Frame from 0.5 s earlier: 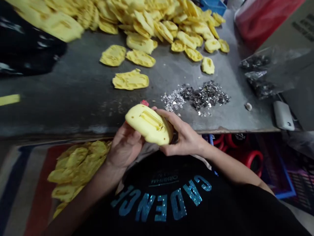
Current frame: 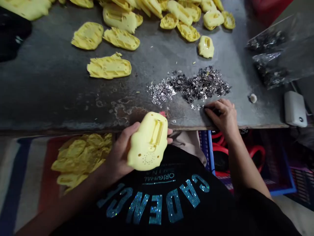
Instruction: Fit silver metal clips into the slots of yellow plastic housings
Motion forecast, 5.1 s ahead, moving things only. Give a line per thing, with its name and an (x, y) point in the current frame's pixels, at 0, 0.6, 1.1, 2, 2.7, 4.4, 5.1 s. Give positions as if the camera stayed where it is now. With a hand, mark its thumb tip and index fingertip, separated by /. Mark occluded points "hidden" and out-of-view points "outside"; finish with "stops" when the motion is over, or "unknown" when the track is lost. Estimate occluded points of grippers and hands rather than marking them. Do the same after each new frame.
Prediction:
yellow plastic housing: (148, 141) (158, 153) (158, 156) (159, 156) (158, 155) (127, 134) (128, 131)
left hand: (139, 120)/(164, 119) (151, 129)/(178, 131) (149, 132)/(175, 135) (151, 134)/(173, 128) (154, 132)/(174, 124) (121, 173)/(129, 116) (100, 118)/(148, 117)
right hand: (206, 109)/(206, 107) (173, 135)/(164, 135) (175, 140)/(163, 139) (173, 137)/(173, 135) (169, 140)/(169, 128) (174, 128)/(172, 126) (175, 107)/(174, 108)

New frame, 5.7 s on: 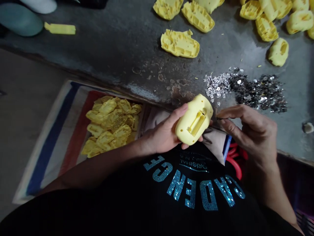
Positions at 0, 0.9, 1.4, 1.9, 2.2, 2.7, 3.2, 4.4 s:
yellow plastic housing: (194, 120) (201, 133) (209, 134) (220, 131) (200, 116) (197, 119) (205, 133) (207, 133)
small silver metal clip: (217, 118) (210, 128) hidden hidden hidden hidden hidden hidden
left hand: (190, 102)/(208, 113) (198, 114)/(216, 122) (213, 141)/(214, 119) (215, 142)/(216, 127) (199, 113)/(205, 103) (195, 110)/(203, 110) (205, 120)/(218, 125) (207, 122)/(215, 123)
right hand: (218, 121)/(217, 119) (217, 133)/(207, 132) (209, 136)/(216, 111) (222, 133)/(241, 108) (227, 121)/(224, 119) (220, 127)/(218, 126) (219, 133)/(221, 133) (216, 127)/(218, 116)

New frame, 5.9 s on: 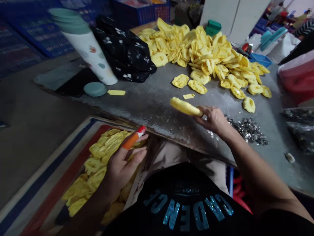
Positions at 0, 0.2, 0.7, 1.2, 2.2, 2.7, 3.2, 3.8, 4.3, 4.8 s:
yellow plastic housing: (186, 108) (183, 168) (212, 154) (213, 163) (215, 167) (214, 168) (215, 171) (217, 172) (219, 173) (220, 172)
small silver metal clip: hidden hidden (234, 143) (225, 152) (223, 154) (223, 155) hidden hidden hidden hidden
left hand: (142, 148)/(141, 133) (184, 154)/(190, 151) (209, 139)/(213, 145) (214, 144)/(220, 150) (215, 147)/(226, 152) (215, 147)/(226, 153) (216, 149)/(228, 153) (219, 152)/(227, 154) (221, 154)/(227, 150) (219, 157)/(219, 151)
right hand: (194, 117)/(195, 117) (194, 170)/(195, 167) (237, 145)/(235, 144) (229, 156)/(229, 155) (226, 162)/(223, 155) (231, 163)/(226, 159) (229, 164)/(225, 158) (227, 165)/(223, 159) (227, 163)/(222, 160) (226, 164)/(222, 153)

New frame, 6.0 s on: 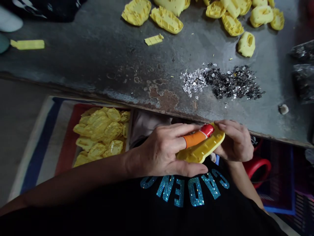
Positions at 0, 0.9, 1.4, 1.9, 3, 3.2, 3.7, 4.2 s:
yellow plastic housing: (202, 146) (204, 134) (148, 98) (154, 119) (176, 111) (177, 113) (184, 125) (186, 128)
small silver metal clip: hidden hidden hidden hidden hidden (210, 107) (195, 119) (193, 120)
left hand: (201, 172)/(213, 136) (188, 147)/(203, 110) (131, 98)/(163, 82) (129, 121)/(169, 102) (160, 88)/(189, 98) (168, 90)/(191, 99) (182, 97)/(206, 112) (185, 101)/(206, 112)
right hand: (209, 136)/(221, 124) (213, 119)/(217, 107) (202, 101)/(198, 101) (216, 93)/(217, 85) (211, 105)/(208, 105) (211, 108)/(209, 107) (198, 122)/(194, 119) (199, 125)/(189, 122)

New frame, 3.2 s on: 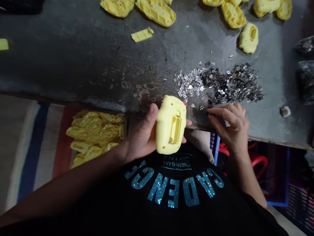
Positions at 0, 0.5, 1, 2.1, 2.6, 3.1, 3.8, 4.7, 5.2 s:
yellow plastic housing: (171, 125) (178, 140) (181, 141) (180, 145) (179, 148) (183, 144) (199, 141) (167, 119) (183, 136)
small silver metal clip: (208, 113) (191, 132) (188, 133) hidden hidden hidden hidden hidden hidden
left hand: (159, 102)/(187, 106) (174, 113)/(204, 122) (178, 116)/(204, 121) (177, 119)/(208, 127) (179, 121)/(207, 140) (182, 140)/(189, 112) (187, 162)/(195, 142) (156, 123)/(171, 111) (173, 131)/(192, 124)
right hand: (209, 114)/(206, 113) (194, 134)/(189, 134) (195, 137)/(184, 138) (199, 139)/(190, 138) (198, 145)/(187, 144) (188, 142)/(183, 115) (201, 139)/(215, 118) (207, 128)/(205, 128) (208, 132)/(210, 135)

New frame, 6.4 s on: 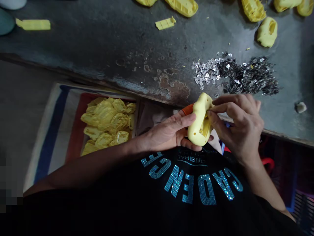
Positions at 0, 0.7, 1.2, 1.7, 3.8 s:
yellow plastic housing: (267, 32) (267, 32) (267, 32) (267, 32) outside
left hand: (197, 112)/(211, 106) (193, 109)/(213, 113) (193, 112)/(211, 117) (196, 116)/(209, 110) (138, 113)/(132, 89)
right hand: (210, 112)/(212, 114) (215, 121)/(206, 114) (218, 119)/(209, 115) (211, 117)/(211, 98) (265, 21)/(279, 6)

